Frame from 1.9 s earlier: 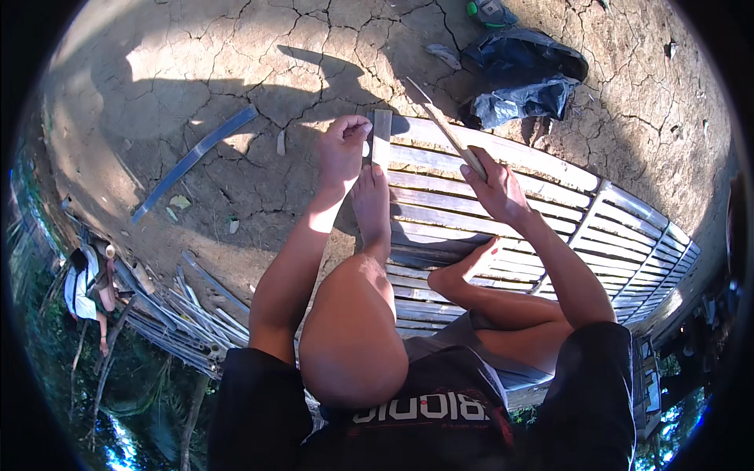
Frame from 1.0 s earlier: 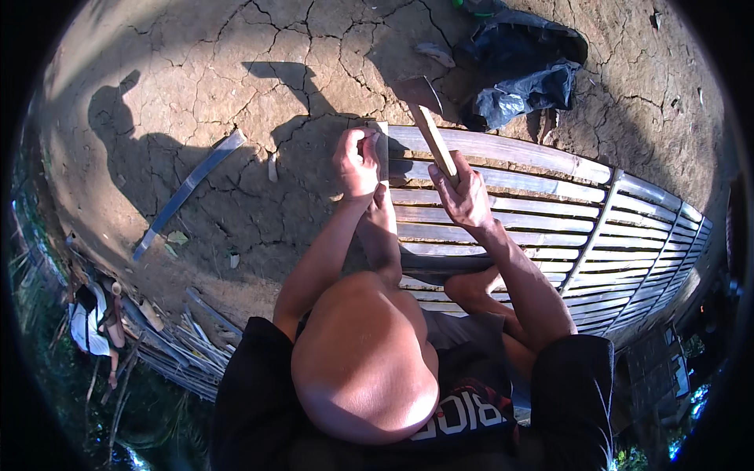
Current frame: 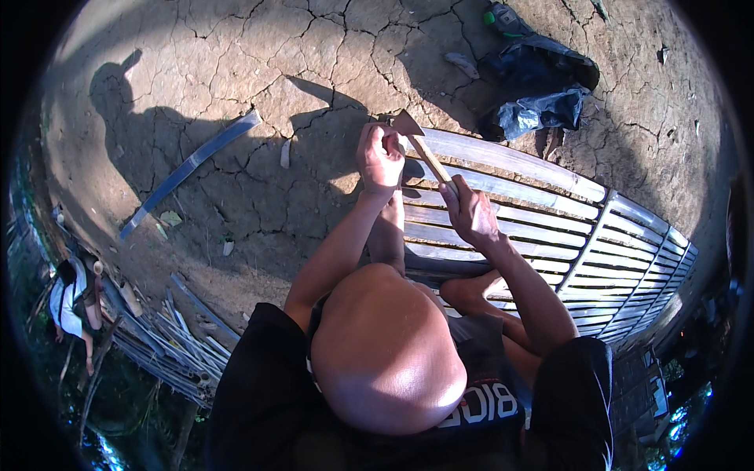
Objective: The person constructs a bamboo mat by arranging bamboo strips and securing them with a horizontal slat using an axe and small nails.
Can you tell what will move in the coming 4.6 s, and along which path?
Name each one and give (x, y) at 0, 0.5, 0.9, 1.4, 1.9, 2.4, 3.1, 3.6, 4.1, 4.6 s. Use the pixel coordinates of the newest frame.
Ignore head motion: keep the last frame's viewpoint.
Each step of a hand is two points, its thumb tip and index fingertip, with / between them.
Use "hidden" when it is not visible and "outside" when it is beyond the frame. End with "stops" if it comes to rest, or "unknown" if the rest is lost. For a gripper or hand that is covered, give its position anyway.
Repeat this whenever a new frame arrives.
axe with wooden handle: (428, 154) (448, 143) (435, 150) (426, 156) (450, 151) (430, 158) (428, 152) (429, 156) (442, 163) (442, 164)
left hand: (391, 135)/(393, 131) (382, 134)/(384, 127) (391, 135)/(391, 129) (391, 136)/(391, 134) (390, 145)/(386, 137) (396, 151)/(382, 156) stops
right hand: (444, 190)/(451, 187) (460, 180)/(462, 181) (451, 188)/(456, 190) (442, 190)/(448, 185) (461, 187)/(467, 189) (445, 191)/(452, 186) stops

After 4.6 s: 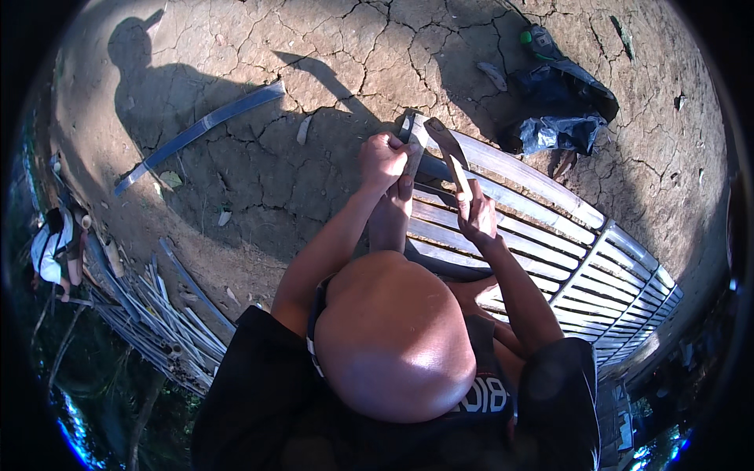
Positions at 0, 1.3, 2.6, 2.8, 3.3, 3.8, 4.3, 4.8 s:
axe with wooden handle: (454, 166) (454, 160) (447, 162) (452, 158) (441, 164) (433, 159) (503, 118) (514, 115)
left hand: (409, 146)/(398, 151) (414, 146)/(401, 151) (412, 145)/(402, 151) (408, 143)/(398, 148) (408, 144)/(400, 150) (408, 147)/(400, 151) (382, 138)/(380, 145) (388, 193)/(388, 195)
right hand: (453, 188)/(459, 185) (451, 187)/(456, 186) (445, 185)/(452, 184) (444, 185)/(451, 184) (439, 189)/(448, 188) (438, 189)/(449, 189) (510, 146)/(527, 141) (520, 167)/(524, 146)

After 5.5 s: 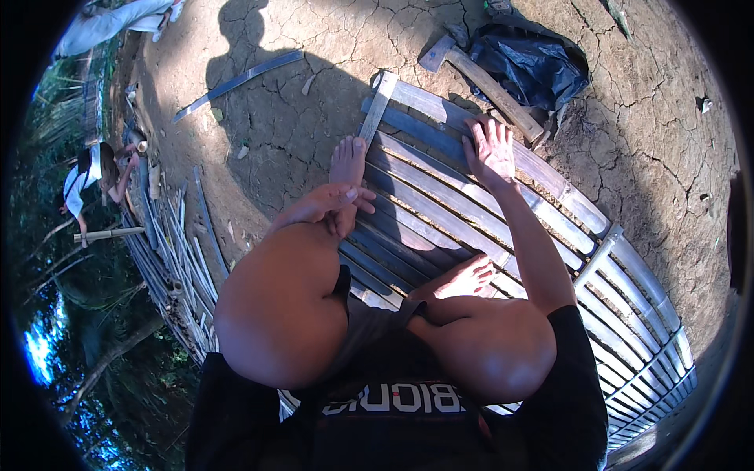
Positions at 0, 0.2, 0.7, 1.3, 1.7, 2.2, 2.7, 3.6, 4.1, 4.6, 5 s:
flat bamboo cross slat: (370, 127) (370, 127) (333, 224) (330, 225) (339, 227) (340, 242) (341, 236) (327, 240) (345, 181) (354, 170) (354, 170)
left hand: (350, 197)/(365, 203) (355, 203)/(366, 213) (329, 219)/(324, 209) (349, 194)/(346, 187) (344, 249)/(332, 240) (344, 262)/(332, 251) (348, 262)/(336, 250) (356, 196)/(356, 182) (322, 251)/(322, 240) (370, 119)/(370, 101) (371, 118)/(374, 102)
right hand: (463, 138)/(464, 120) (461, 140)/(463, 120) (474, 140)/(475, 119) (396, 125)/(374, 109) (400, 114)/(378, 105) (397, 114)/(375, 108) (395, 117)/(374, 109) (392, 116)/(373, 107) (388, 100)/(379, 88) (434, 149)/(442, 129) (433, 152)/(435, 132)

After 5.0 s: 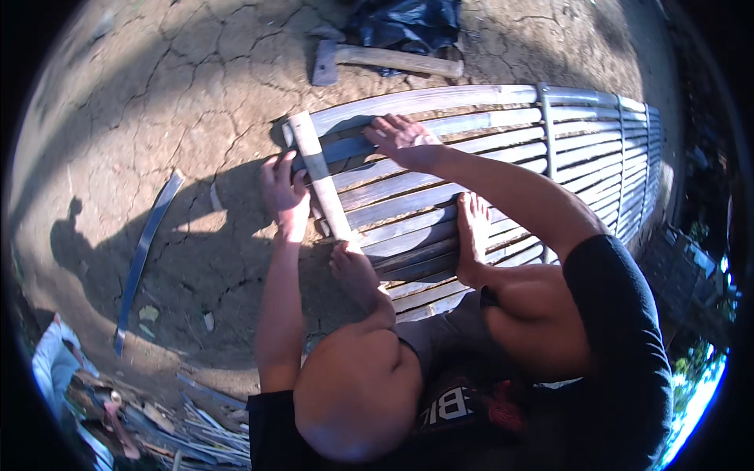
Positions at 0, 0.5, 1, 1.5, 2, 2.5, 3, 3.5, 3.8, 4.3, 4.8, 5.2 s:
axe with wooden handle: (379, 58) (379, 58) (379, 58) (379, 58) (379, 58) (379, 58) (379, 58) (379, 58) (369, 55) (366, 58) (392, 107) (404, 110)
small nail: hidden hidden hidden hidden hidden (469, 36) (397, 129) (356, 160) (311, 168) (308, 161) (294, 155) (308, 154)
left hand: (301, 170)/(292, 153) (295, 165)/(288, 152) (295, 178)/(288, 156) (289, 178)/(279, 161) (287, 177)/(277, 163) (286, 175)/(277, 162) (343, 180)/(334, 164) (355, 182)/(350, 171) (311, 174)/(308, 171) (305, 161)/(301, 160) (296, 154)/(294, 152) (306, 157)/(302, 154)
right hand: (381, 150)/(368, 132) (375, 150)/(363, 134) (393, 45)/(393, 35) (467, 46)/(467, 41) (468, 42)/(470, 47) (470, 35)/(474, 32) (407, 130)/(401, 119) (363, 151)/(359, 142) (388, 65)/(384, 40) (378, 78)/(374, 40) (403, 111)/(397, 111) (421, 132)/(416, 119)

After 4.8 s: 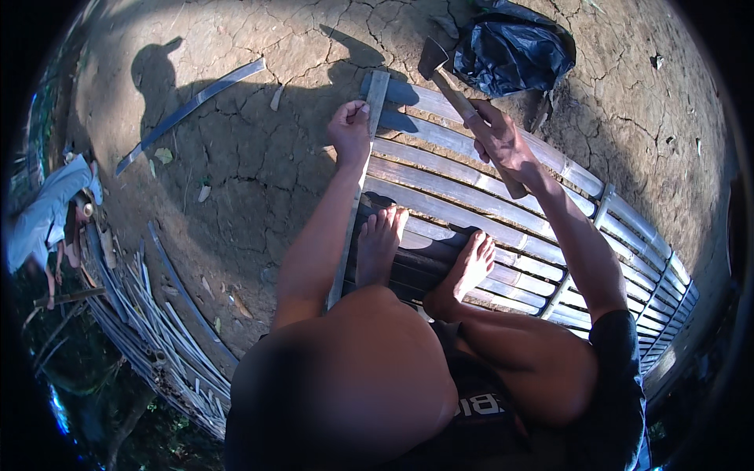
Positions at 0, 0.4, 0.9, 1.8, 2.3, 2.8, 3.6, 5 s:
axe with wooden handle: (464, 110) (474, 121) (423, 125) (412, 130) (422, 120) (413, 116) (410, 125) (430, 129)
small nail: (366, 108) (377, 112) (378, 117) (381, 117) (381, 115) (379, 118) hidden hidden
left hand: (368, 108)/(367, 105) (373, 112)/(371, 107) (374, 117)/(372, 112) (373, 118)/(374, 113) (376, 122)/(375, 113) (367, 159)/(347, 144) stops
right hand: (469, 114)/(468, 118) (476, 145)/(480, 135) (436, 146)/(439, 134) (419, 152)/(424, 135) (429, 143)/(436, 131) (423, 143)/(430, 124) (422, 144)/(430, 133) (422, 147)/(434, 139)

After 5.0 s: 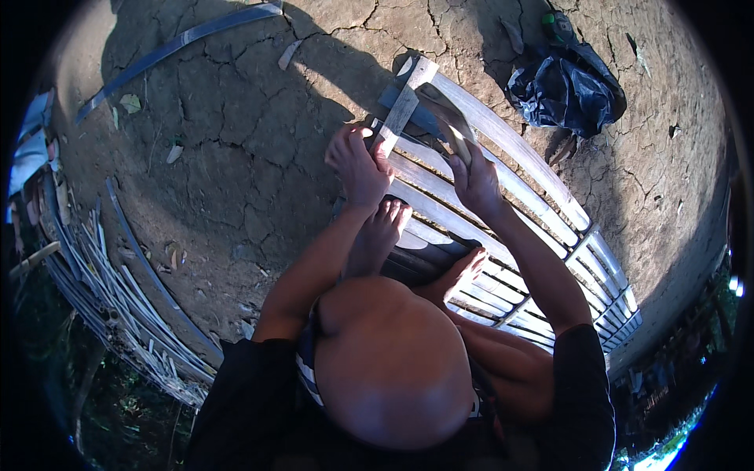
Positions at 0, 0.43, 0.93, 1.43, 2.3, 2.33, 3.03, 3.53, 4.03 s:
axe with wooden handle: (454, 133) (444, 120) (437, 121) (430, 128) (481, 241) stops
left hand: (378, 145)/(363, 129) (378, 147)/(361, 132) (378, 142)/(363, 127) (379, 142)/(364, 128) (364, 132)/(378, 114) (363, 131)/(378, 113) (372, 140)/(377, 114) (361, 184)/(377, 149) (364, 179)/(376, 152)
right hand: (444, 153)/(454, 144) (444, 147)/(455, 143) (441, 149)/(450, 141) (437, 155)/(447, 147) (479, 228)/(490, 207) (471, 214)/(479, 194) (455, 179)/(459, 161) stops

